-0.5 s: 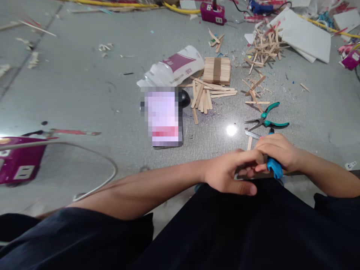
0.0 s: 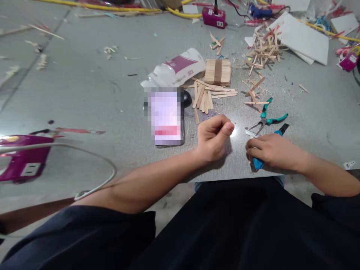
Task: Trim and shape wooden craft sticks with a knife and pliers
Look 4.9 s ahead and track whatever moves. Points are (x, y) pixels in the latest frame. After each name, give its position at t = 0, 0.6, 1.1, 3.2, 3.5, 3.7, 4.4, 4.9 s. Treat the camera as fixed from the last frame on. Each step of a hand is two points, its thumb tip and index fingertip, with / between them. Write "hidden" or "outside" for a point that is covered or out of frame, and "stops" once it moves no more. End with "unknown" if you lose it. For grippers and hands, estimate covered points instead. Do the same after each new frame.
blue utility knife: (269, 149) (269, 144) (283, 137) (289, 161) (287, 157) (286, 156) (282, 163) (286, 159)
wooden craft stick: (250, 143) (251, 141) (254, 131) (247, 151) (245, 149) (244, 149) (247, 147) (242, 136)
left hand: (232, 124)/(227, 137) (252, 142)/(248, 142) (248, 132)/(242, 131) (243, 142)/(238, 147) (242, 141)/(235, 145) (241, 140)/(234, 144) (242, 138)/(235, 142) (236, 128)/(237, 130)
right hand: (255, 155)/(249, 157) (259, 145)/(258, 142) (266, 131)/(265, 132) (275, 169)/(275, 167) unknown

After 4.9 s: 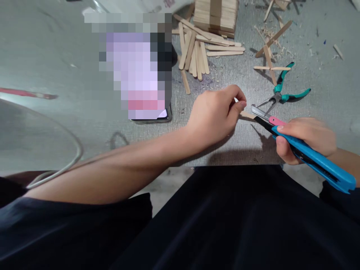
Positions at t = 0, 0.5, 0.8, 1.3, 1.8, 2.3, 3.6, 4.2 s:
blue utility knife: (307, 153) (298, 145) (299, 147) (296, 146) (297, 153) (300, 145) (295, 158) (296, 157)
wooden craft stick: (249, 116) (250, 112) (254, 112) (255, 112) (254, 111) (254, 119) (255, 124) (254, 126)
left hand: (241, 104)/(241, 107) (243, 115)/(239, 116) (244, 116)/(237, 120) (245, 117)/(237, 122) (243, 116)/(235, 121) (244, 118)/(240, 121) (247, 118)/(242, 121) (246, 120)/(240, 123)
right hand: (273, 139)/(272, 134) (270, 129)/(269, 124) (269, 129)/(268, 125) (269, 128)/(268, 125) (270, 131)/(269, 129) (271, 128)/(268, 123) (271, 145)/(273, 147) (270, 143)/(273, 143)

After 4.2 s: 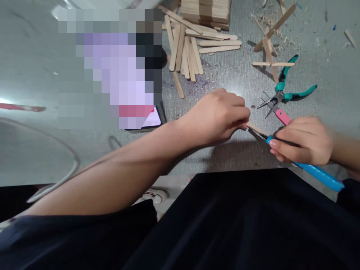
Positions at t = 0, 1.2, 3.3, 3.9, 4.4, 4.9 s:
blue utility knife: (301, 162) (300, 155) (329, 161) (311, 165) (301, 160) (297, 158)
wooden craft stick: (256, 128) (255, 129) (245, 135) (248, 133) stops
left hand: (247, 123)/(240, 125) (249, 125)/(247, 124) (243, 125)/(241, 132) (243, 119)/(236, 124) stops
right hand: (273, 147)/(276, 147) (274, 145)/(274, 145) (295, 155)/(292, 149) (282, 158)/(278, 154) (271, 149)/(266, 147) (269, 146)/(265, 143)

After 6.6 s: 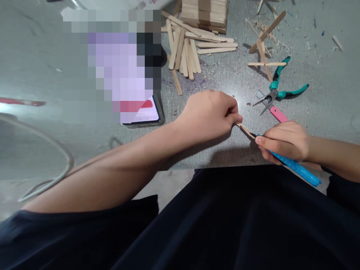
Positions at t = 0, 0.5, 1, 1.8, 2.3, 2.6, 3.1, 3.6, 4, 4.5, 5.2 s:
blue utility knife: (284, 159) (296, 146) (298, 144) (294, 147) (290, 152) (290, 153) (289, 153) (290, 151) (291, 152) (290, 154) (297, 155)
left hand: (238, 117)/(230, 122) (232, 126)/(227, 133) (245, 143)/(251, 113) (250, 145)/(262, 114) (248, 142)/(262, 111) stops
right hand: (262, 146)/(256, 147) (268, 138)/(261, 135) (269, 140)/(262, 137) (267, 141)/(258, 137) (266, 145)/(259, 141) (268, 145)/(259, 144) (267, 144)/(258, 146) (266, 145)/(260, 142) stops

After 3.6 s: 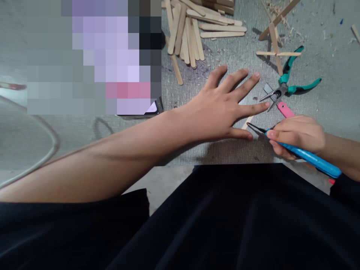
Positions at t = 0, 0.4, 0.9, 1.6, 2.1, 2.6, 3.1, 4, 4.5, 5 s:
blue utility knife: (297, 151) (298, 152) (297, 154) (305, 156) (293, 171) (299, 164) (298, 169) (297, 171) (301, 169) (295, 168)
wooden craft stick: (247, 122) (248, 121) (248, 121) (253, 129) (252, 134) (252, 135) (253, 136) (253, 137) (251, 123) (253, 132)
right hand: (272, 143)/(266, 140) (272, 143)/(268, 139) (272, 143)/(268, 145) (274, 145)/(269, 142) (269, 155)/(264, 153) (269, 152)/(264, 147) (269, 152)/(268, 156) (268, 154)/(265, 150) (277, 152)/(275, 153) (271, 153)/(269, 153)

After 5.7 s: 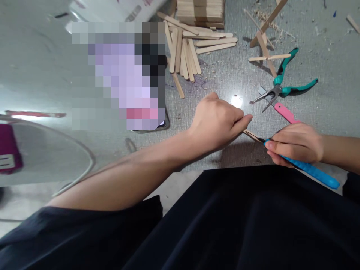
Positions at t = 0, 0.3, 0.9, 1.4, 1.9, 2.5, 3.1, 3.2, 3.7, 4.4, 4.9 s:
blue utility knife: (295, 160) (299, 160) (298, 162) (297, 161) (290, 161) (286, 127) (283, 127) (283, 127) (279, 127) stops
wooden craft stick: (253, 137) (253, 137) (254, 137) (253, 137) (251, 135) (249, 119) stops
left hand: (250, 118)/(227, 131) (252, 119)/(227, 130) (249, 119)/(226, 130) (247, 119)/(225, 131) (247, 113)/(223, 124) (242, 98)/(218, 114) (244, 105)/(226, 118) (244, 105)/(227, 118) (243, 105)/(227, 118) (244, 109)/(228, 120) (246, 108)/(227, 120)
right hand: (267, 149)/(281, 162) (270, 147)/(285, 161) (273, 149)/(283, 159) (275, 149)/(285, 159) (275, 153)/(264, 158) (280, 133)/(266, 120) (268, 124)/(270, 122) (265, 124)/(269, 122) (263, 124)/(268, 124) (263, 125)/(267, 125) (266, 126)/(270, 127)

